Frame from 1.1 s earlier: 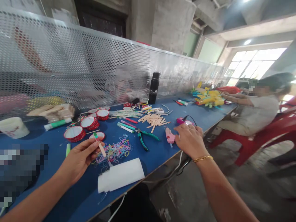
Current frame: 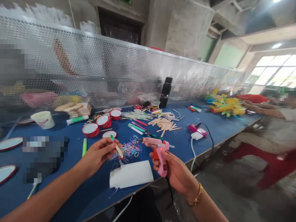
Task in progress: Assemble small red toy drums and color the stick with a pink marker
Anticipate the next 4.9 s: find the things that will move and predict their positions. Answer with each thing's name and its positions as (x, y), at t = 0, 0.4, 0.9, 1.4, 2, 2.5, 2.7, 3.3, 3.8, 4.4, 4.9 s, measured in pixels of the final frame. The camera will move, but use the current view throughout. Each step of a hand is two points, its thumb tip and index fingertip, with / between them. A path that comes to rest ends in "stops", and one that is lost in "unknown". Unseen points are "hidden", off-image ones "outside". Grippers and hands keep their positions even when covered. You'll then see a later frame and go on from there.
pink hot glue gun: (159, 148) (154, 150) (145, 165) (144, 166) (140, 165) (141, 166) (141, 166) (143, 167) (143, 169) (140, 171) (143, 172)
wooden craft stick with green tip: (117, 147) (117, 149) (116, 151) (117, 154) (117, 154) (117, 154) (117, 154) (116, 153) (116, 152) stops
right hand: (162, 151)/(154, 151) (157, 151)/(148, 152) (147, 175)/(138, 173) (147, 178)/(137, 179) (143, 175)/(137, 181) (143, 175)/(138, 180) (143, 175)/(137, 179) (144, 178)/(141, 180) (145, 182)/(142, 181) (142, 181)/(139, 185) (143, 182)/(143, 189)

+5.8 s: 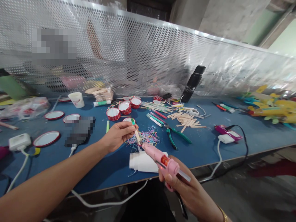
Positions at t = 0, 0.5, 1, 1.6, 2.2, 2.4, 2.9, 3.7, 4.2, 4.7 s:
pink hot glue gun: (164, 161) (165, 161) (164, 160) (163, 157) (162, 155) (162, 154) (162, 154) (164, 153) (165, 156) (203, 150)
right hand: (165, 170)/(165, 179) (166, 171)/(167, 180) (165, 170)/(166, 180) (164, 168)/(163, 173) (163, 166)/(162, 173) (162, 165)/(162, 171) (162, 164)/(161, 170) (164, 163)/(163, 170) (166, 167)/(163, 175) (204, 159)/(204, 150)

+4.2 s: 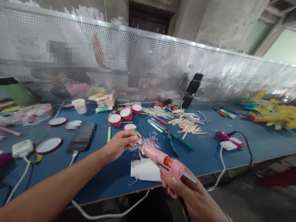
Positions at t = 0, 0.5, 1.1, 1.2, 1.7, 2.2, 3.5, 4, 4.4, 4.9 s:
pink hot glue gun: (166, 163) (205, 157) (204, 153) stops
wooden craft stick with green tip: (139, 142) (138, 139) (138, 141) (138, 142) (139, 145) (139, 147) (150, 117) (150, 117) (149, 117) (141, 121)
small white drum disc with red rim: (130, 127) (130, 127) (130, 127) (130, 127) (130, 127) (130, 127) (132, 126) (128, 123) (134, 131) (136, 134)
left hand: (139, 137)/(138, 138) (137, 134)/(134, 133) (137, 136)/(136, 135) (137, 137)/(137, 135) (139, 140)/(138, 139) (138, 140)/(139, 139) (136, 130)/(128, 124) (131, 126)/(129, 122) (132, 129)/(131, 126) (132, 131)/(129, 131)
right hand: (168, 175)/(165, 183) (207, 167)/(207, 157) (212, 158)/(206, 151) (211, 157)/(207, 150) (160, 134)/(156, 136) (139, 133)/(141, 138) (156, 110)/(157, 114) (156, 109)/(157, 113) (154, 109)/(155, 113) (145, 114)/(145, 118)

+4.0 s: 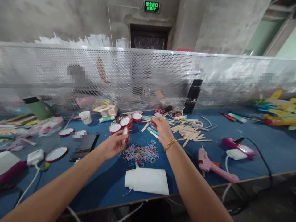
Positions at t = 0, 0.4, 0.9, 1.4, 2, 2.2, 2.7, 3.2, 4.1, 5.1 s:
wooden craft stick with green tip: (146, 126) (145, 126) (136, 130) (135, 131) (134, 131) (134, 130) (133, 130) (133, 130) (128, 129) (127, 127)
small white drum disc with red rim: (126, 133) (131, 140) (132, 143) (132, 143) (132, 142) (132, 143) (132, 142) (131, 142) (129, 140) (127, 138)
left hand: (128, 135)/(127, 131) (129, 139)/(129, 136) (128, 140)/(125, 140) (130, 141)/(125, 141) (130, 140)/(125, 140) (129, 140)/(125, 140) (129, 140)/(125, 140) (129, 140)/(124, 140) (126, 138)/(123, 137) (125, 138)/(123, 137)
right hand: (152, 118)/(154, 121) (150, 119)/(151, 122) (140, 124)/(140, 127) (138, 125)/(138, 129) (137, 126)/(137, 130) (136, 126)/(136, 130) (136, 127)/(136, 131) (136, 126)/(136, 130) (130, 138)/(130, 140) (128, 134)/(129, 138)

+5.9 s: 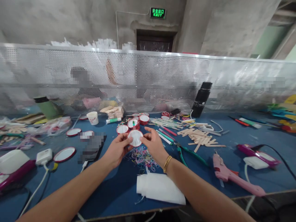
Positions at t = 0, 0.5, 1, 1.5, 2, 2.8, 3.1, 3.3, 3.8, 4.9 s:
wooden craft stick with green tip: (134, 127) (135, 126) (135, 127) (136, 126) (136, 125) (144, 130) (145, 133) hidden hidden hidden
small white drum disc with red rim: (136, 138) (136, 137) (136, 138) (136, 137) (135, 136) (146, 139) stops
left hand: (135, 138)/(131, 136) (133, 134)/(133, 135) (133, 134)/(133, 136) (138, 141)/(136, 134) (138, 141)/(137, 137) (133, 135)/(133, 135) (133, 134)/(133, 136) (131, 133)/(133, 135) (139, 142)/(134, 140) (140, 146)/(130, 148)
right hand: (140, 137)/(145, 128) (143, 134)/(143, 130) (143, 134)/(145, 129) (143, 134)/(145, 129) (143, 133)/(145, 129) (152, 135)/(155, 127) (151, 134)/(155, 127) (152, 127)/(150, 127) (143, 131)/(131, 140) (137, 136)/(128, 148)

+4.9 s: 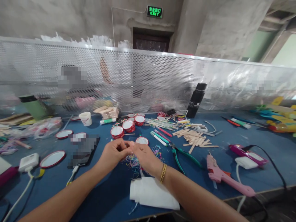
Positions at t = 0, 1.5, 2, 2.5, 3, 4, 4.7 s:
thin short wooden stick: (130, 134) (130, 134) (130, 134) (130, 134) (128, 138) (136, 142) (134, 144)
green-handled cutting pliers: (179, 153) (179, 153) (179, 153) (179, 153) (179, 153) (178, 153) (165, 169)
left hand: (134, 150)/(124, 152) (134, 146)/(128, 160) (144, 168)/(136, 172) (139, 163)/(144, 166) (128, 142)/(131, 133) (134, 148)/(136, 150) (135, 149)/(135, 155)
right hand: (131, 141)/(121, 152) (139, 133)/(127, 151) (149, 125)/(149, 132) (133, 133)/(135, 134) (134, 133)/(133, 135) (177, 159)/(186, 157) (178, 171)/(164, 175)

